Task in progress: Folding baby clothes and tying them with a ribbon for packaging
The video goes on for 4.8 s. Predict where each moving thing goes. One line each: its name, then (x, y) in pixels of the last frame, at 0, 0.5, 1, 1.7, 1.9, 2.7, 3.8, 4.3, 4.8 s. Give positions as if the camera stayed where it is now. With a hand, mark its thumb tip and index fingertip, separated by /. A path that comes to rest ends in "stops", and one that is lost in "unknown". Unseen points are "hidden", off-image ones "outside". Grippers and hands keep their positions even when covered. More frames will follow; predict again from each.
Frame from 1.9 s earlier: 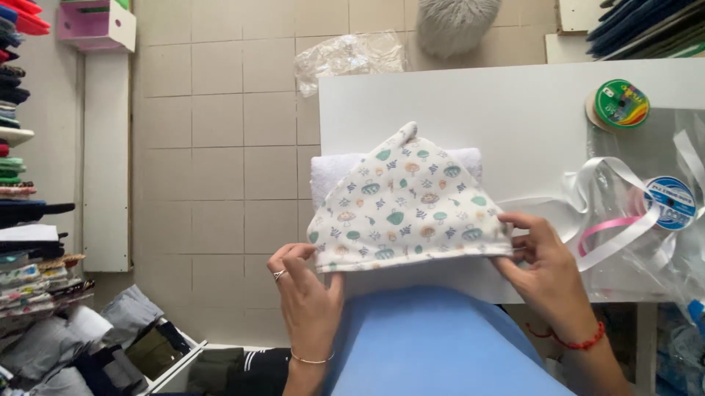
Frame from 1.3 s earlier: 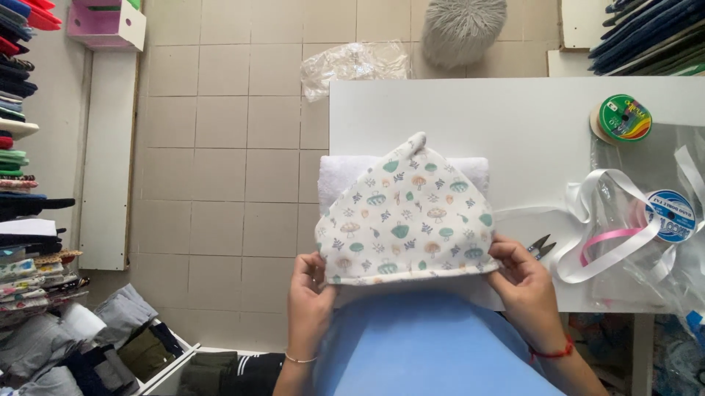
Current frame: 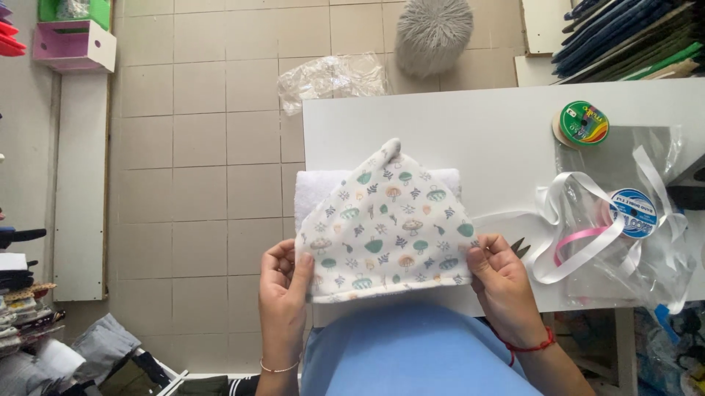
mushroom-print baby hat: (386, 231) (391, 228) (402, 236) (390, 244) (389, 230) (390, 227) (388, 224) (397, 225) (395, 221)
left hand: (307, 257)/(300, 250) (302, 250)/(300, 252) (332, 274)/(314, 289) (297, 249)/(307, 252) (304, 230)/(299, 232) (338, 292)/(329, 277) (307, 239)/(305, 247) (308, 235)/(306, 233) (314, 235)/(308, 240)
right hand: (475, 249)/(477, 250) (461, 267)/(466, 252) (469, 271)/(461, 241) (462, 255)/(462, 243) (455, 244)/(448, 229) (455, 292)/(478, 231) (462, 235)/(463, 233) (490, 218)/(471, 214) (471, 209)/(474, 206)

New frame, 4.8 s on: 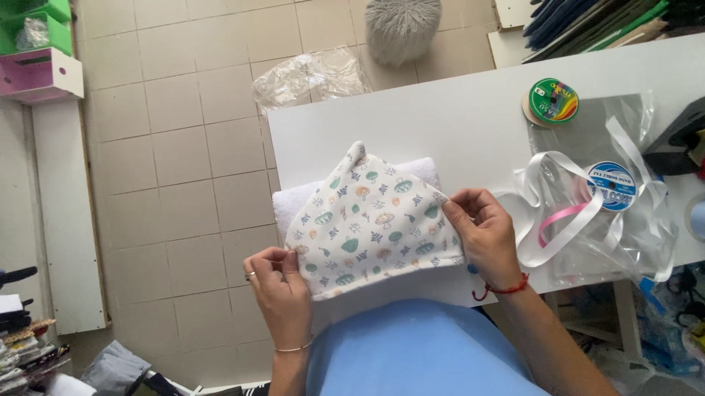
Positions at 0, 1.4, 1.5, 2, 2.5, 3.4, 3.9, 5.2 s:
mushroom-print baby hat: (370, 229) (363, 226) (361, 228) (369, 227) (373, 220) (351, 247) (557, 174) (443, 150)
folded white towel: (359, 213) (359, 213) (359, 213) (359, 213) (359, 213) (338, 228) (546, 163) (439, 138)
length of white satin ribbon: (540, 176) (540, 176) (540, 176) (540, 176) (544, 175) (556, 176) stops
left hand: (289, 254)/(284, 260) (294, 272)/(292, 278) (284, 274)/(286, 279) (298, 270)/(291, 270) (385, 269)/(373, 225) (274, 250)/(298, 240) (454, 181)/(454, 170) (273, 251)/(270, 231)
right hand: (444, 208)/(447, 204) (447, 236)/(447, 216) (443, 240)/(452, 219) (453, 237)/(450, 229) (476, 211)/(475, 194) (421, 238)/(402, 228) (649, 203)/(611, 166) (465, 185)/(447, 178)

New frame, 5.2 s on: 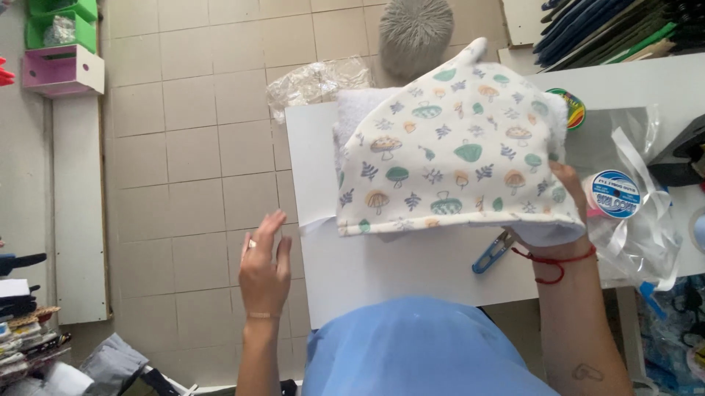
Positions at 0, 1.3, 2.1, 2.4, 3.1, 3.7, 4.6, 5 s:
mushroom-print baby hat: (454, 152) (409, 209) (417, 207) stops
folded white towel: (449, 141) (407, 199) stops
length of white satin ribbon: (319, 224) (300, 233) (307, 234) (314, 232) (417, 206) (410, 204) (429, 206) (425, 200)
left hand: (286, 240)/(284, 220) (268, 246)/(269, 253) (213, 258)/(219, 267) (194, 248)/(202, 257) (423, 223)/(411, 200) (427, 207)/(418, 203) (431, 197)/(424, 215) (430, 230)/(422, 234)
right hand: (474, 186)/(456, 180) (466, 206)/(459, 179) (533, 186)/(536, 182) (621, 180)/(616, 171) (434, 211)/(426, 195) (431, 192)/(418, 180) (433, 190)/(419, 167) (435, 169)/(428, 174)

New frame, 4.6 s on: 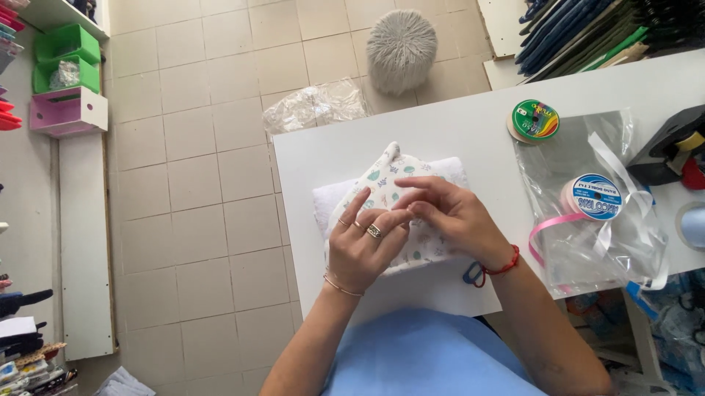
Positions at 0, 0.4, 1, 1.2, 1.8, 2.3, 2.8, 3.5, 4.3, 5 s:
length of white satin ribbon: (405, 220) (403, 214) (399, 210) (396, 209) (395, 208) (400, 206) (401, 204) (402, 209) (393, 220) (404, 217)
left hand: (407, 212)/(401, 229) (409, 243)/(403, 247) (403, 219)/(407, 228) (393, 219)/(402, 226) (397, 216)/(388, 222) (402, 215)/(394, 222) (404, 210)/(396, 216) (398, 207)/(392, 216) (393, 205)/(377, 207) (401, 232)/(396, 225)
right hand: (410, 204)/(396, 184) (413, 184)/(408, 189) (398, 179)/(399, 186) (391, 174)/(397, 181) (388, 175)/(393, 181) (403, 165)/(397, 171) (402, 165)/(396, 166) (403, 190)/(403, 187) (401, 222)/(398, 221) (404, 216)/(396, 207)

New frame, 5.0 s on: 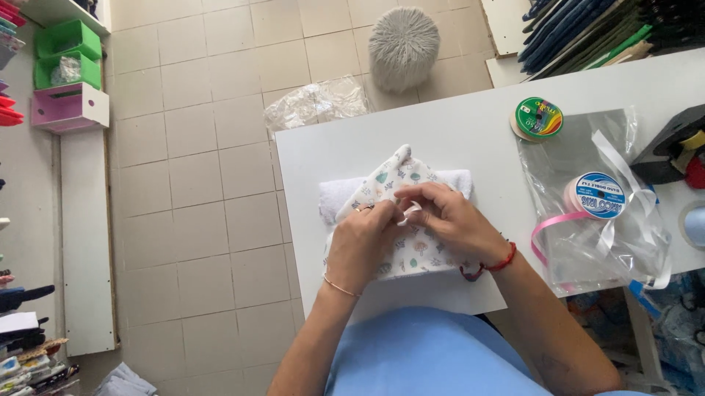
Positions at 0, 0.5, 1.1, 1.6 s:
length of white satin ribbon: (405, 216) (406, 207) (396, 224) (391, 225)
left hand: (402, 230)/(398, 223) (404, 218)/(389, 214) (393, 238)/(384, 233) (369, 211)/(378, 229)
right hand: (405, 214)/(398, 205) (425, 189)/(421, 198) (406, 218)/(396, 187) (402, 216)/(398, 218)

